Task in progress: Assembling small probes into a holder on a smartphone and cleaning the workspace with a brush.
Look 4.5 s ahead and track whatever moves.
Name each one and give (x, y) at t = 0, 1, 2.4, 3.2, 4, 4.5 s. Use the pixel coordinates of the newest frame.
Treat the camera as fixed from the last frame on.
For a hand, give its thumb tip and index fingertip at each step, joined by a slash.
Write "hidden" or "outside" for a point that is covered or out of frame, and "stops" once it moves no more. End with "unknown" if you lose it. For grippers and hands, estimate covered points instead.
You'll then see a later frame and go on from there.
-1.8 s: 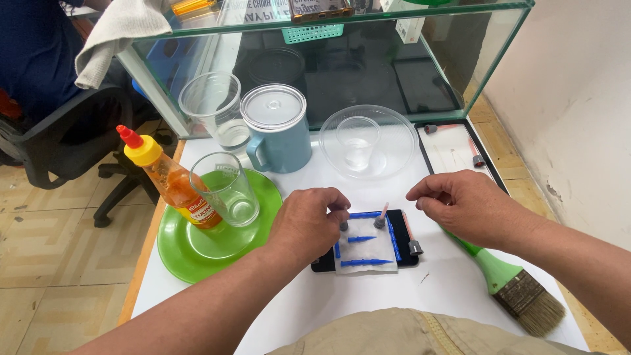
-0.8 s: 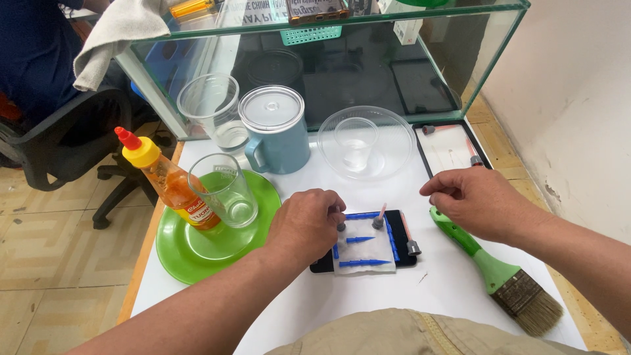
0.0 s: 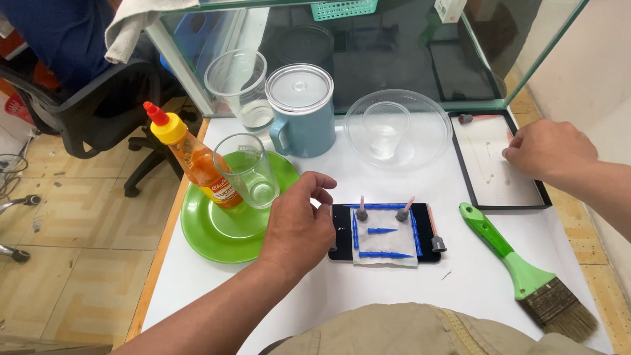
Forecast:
pink probe with gray base: hidden (476, 177) hidden hidden (380, 241) (378, 242)
left hand: (321, 209)/(335, 192) (373, 187)/(389, 161) (379, 231)/(386, 223) (380, 237)/(388, 229) (363, 238)/(370, 216) (339, 240)/(340, 222)
right hand: (507, 149)/(513, 154) (475, 182)/(473, 183) (433, 244)/(417, 243) (430, 247)/(413, 246) (432, 237)/(415, 232) (392, 236)/(385, 217)

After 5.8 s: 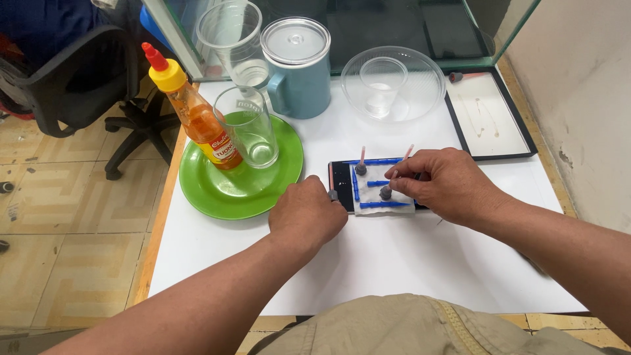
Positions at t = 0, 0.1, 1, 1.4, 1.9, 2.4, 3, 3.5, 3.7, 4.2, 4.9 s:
green-handled paintbrush: (530, 263) (530, 263) (530, 263) (530, 263) (530, 263) (530, 263) (530, 263) (520, 232) (541, 235) (518, 232) (508, 255)
left hand: (331, 203)/(316, 198) (330, 206)/(318, 198) (363, 188)/(369, 192) (363, 186)/(369, 190) (364, 185)/(369, 190) (355, 182)/(358, 187) (310, 226)/(310, 226) (331, 224)/(303, 184) (327, 228)/(306, 206) (320, 245)/(309, 222) (303, 227)/(310, 193)
right hand: (396, 182)/(388, 174) (398, 186)/(391, 174) (412, 185)/(401, 180) (412, 184)/(402, 176) (411, 185)/(401, 178) (419, 181)/(410, 173) (466, 218)/(457, 219) (500, 222)/(503, 210) (513, 224)/(522, 222) (527, 212)/(530, 204) (448, 202)/(440, 186)

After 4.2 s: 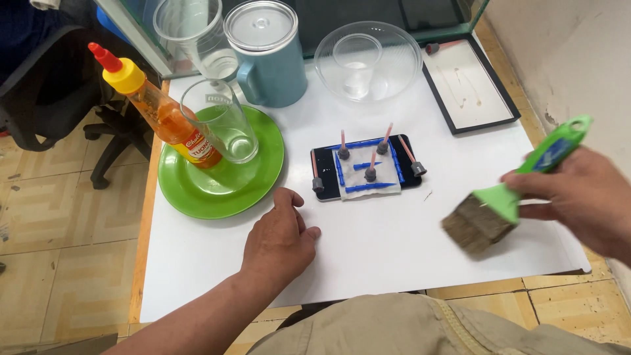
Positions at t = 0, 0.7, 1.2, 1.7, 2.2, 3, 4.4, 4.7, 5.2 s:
black smartphone with tissue and blue holder: (367, 168) (367, 168) (367, 168) (367, 168) (364, 167) (365, 171) (372, 167) (376, 162) (379, 150)
green-handled paintbrush: (505, 199) (498, 220) stops
pink probe with gray base: (343, 152) (343, 152) (343, 152) (343, 152) (340, 152) (341, 157) (346, 150) (346, 145) (347, 130)
pink probe with gray base: (371, 173) (371, 173) (371, 173) (371, 173) (368, 173) (370, 178) (379, 173) (381, 168) (384, 158)
pink probe with gray base: (317, 182) (317, 182) (319, 183) (320, 183) (318, 182) (319, 189) (323, 188) (321, 182) (306, 170)
pink probe with gray base: (418, 168) (418, 168) (414, 171) (412, 170) (409, 167) (412, 171) (426, 165) (431, 159) (434, 152)
left hand: (312, 233)/(299, 211) (293, 216)/(297, 182) (308, 209)/(299, 183) (297, 176)/(300, 177) (305, 160)/(305, 163) (306, 172)/(300, 170) (297, 167)/(307, 169) (302, 173)/(304, 165) (299, 166)/(299, 158)
right hand: (512, 178)/(515, 169) (436, 176)/(427, 161) (436, 192)/(422, 178) (419, 155)/(418, 157) (414, 145)/(412, 155) (414, 150)/(415, 159) (425, 149)/(421, 150) (433, 141)/(428, 143) (446, 133)/(445, 134)

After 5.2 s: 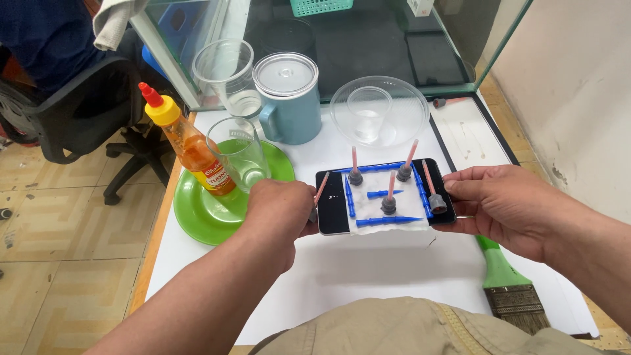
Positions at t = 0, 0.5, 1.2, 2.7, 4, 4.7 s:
black smartphone with tissue and blue holder: (385, 196) (382, 196) (383, 191) (381, 177) (380, 172) (379, 171)
pink probe with gray base: (355, 175) (354, 172) (355, 167) (355, 153) (353, 147) (352, 146)
pink probe with gray base: (388, 203) (388, 202) (388, 196) (388, 183) (384, 177) (384, 176)
pink probe with gray base: (314, 209) (316, 207) (318, 203) (322, 182) hidden (316, 182)
pink probe with gray base: (437, 202) (434, 202) (437, 196) (436, 183) (432, 180) (432, 175)
left hand: (308, 204)/(308, 197) (319, 196)/(316, 188) (315, 189)/(315, 181) (332, 180)/(323, 166) (317, 175)/(309, 141) (308, 170)/(320, 170)
right hand: (448, 186)/(447, 186) (444, 187)/(439, 186) (447, 179)/(444, 179) (439, 162)/(421, 166) (437, 163)/(418, 163) (437, 157)/(423, 161)

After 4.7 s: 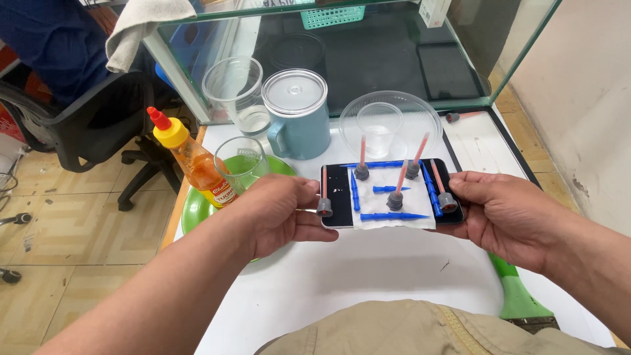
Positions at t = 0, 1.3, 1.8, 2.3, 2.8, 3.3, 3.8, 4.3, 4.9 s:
pink probe with gray base: (324, 205) (326, 214) (324, 217) stops
left hand: (317, 192)/(329, 192) (334, 185)/(333, 192) (334, 191)/(331, 196) (334, 193)/(331, 197) (330, 192)/(329, 198) (329, 194)/(328, 200) (324, 192)/(328, 199) (325, 189)/(328, 197) (325, 187)/(328, 197)
right hand: (452, 181)/(437, 184) (452, 183)/(436, 186) (433, 184)/(427, 193) (443, 182)/(425, 188) (442, 186)/(427, 182) (439, 180)/(423, 186) (439, 174)/(417, 186) (443, 178)/(424, 176) (439, 173)/(417, 168)

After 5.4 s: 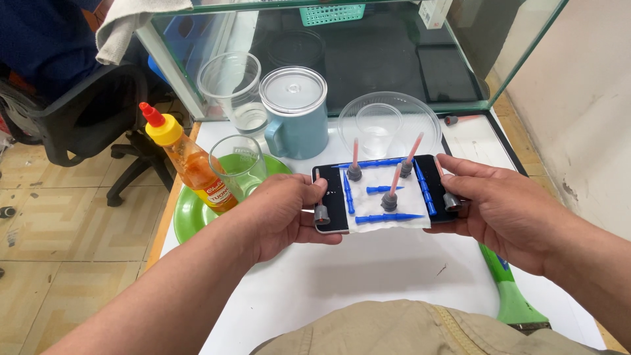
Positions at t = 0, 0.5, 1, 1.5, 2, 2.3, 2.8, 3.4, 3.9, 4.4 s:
black smartphone with tissue and blue holder: (385, 194) (381, 198) (384, 202) (386, 216) (387, 222) (386, 224) (384, 225) (385, 242) (385, 271) (386, 281)
pink probe with gray base: (354, 171) (352, 176) (356, 180) (362, 195) (365, 204) (364, 205) (361, 206) (361, 223) (361, 251) (360, 259)
pink probe with gray base: (389, 199) (386, 204) (388, 209) (392, 225) (391, 231) (390, 233) (387, 233) (389, 251) (390, 282) (389, 289)
pink probe with gray base: (321, 213) (320, 217) (324, 220) (332, 234) (336, 240) (335, 241) (333, 243) (333, 264) (332, 293) (331, 302)
pink probe with gray base: (452, 201) (446, 205) (447, 211) (445, 228) (443, 234) (441, 236) (443, 237) (448, 252) (451, 286) (450, 296)
left hand: (326, 183)/(328, 191) (325, 187)/(327, 195) (329, 192)/(328, 198) (337, 206)/(340, 211) (340, 195)/(344, 215) (332, 191)/(342, 214) (330, 190)/(340, 214) (330, 207)/(335, 236) (336, 236)/(330, 260) (333, 249)/(328, 271)
right hand: (447, 176)/(436, 159) (449, 177)/(428, 180) (449, 181)/(431, 189) (444, 198)/(427, 205) (439, 207)/(426, 213) (436, 209)/(421, 216) (433, 212)/(416, 217) (435, 236)/(416, 238) (427, 270)/(424, 258) (431, 282)/(429, 268)

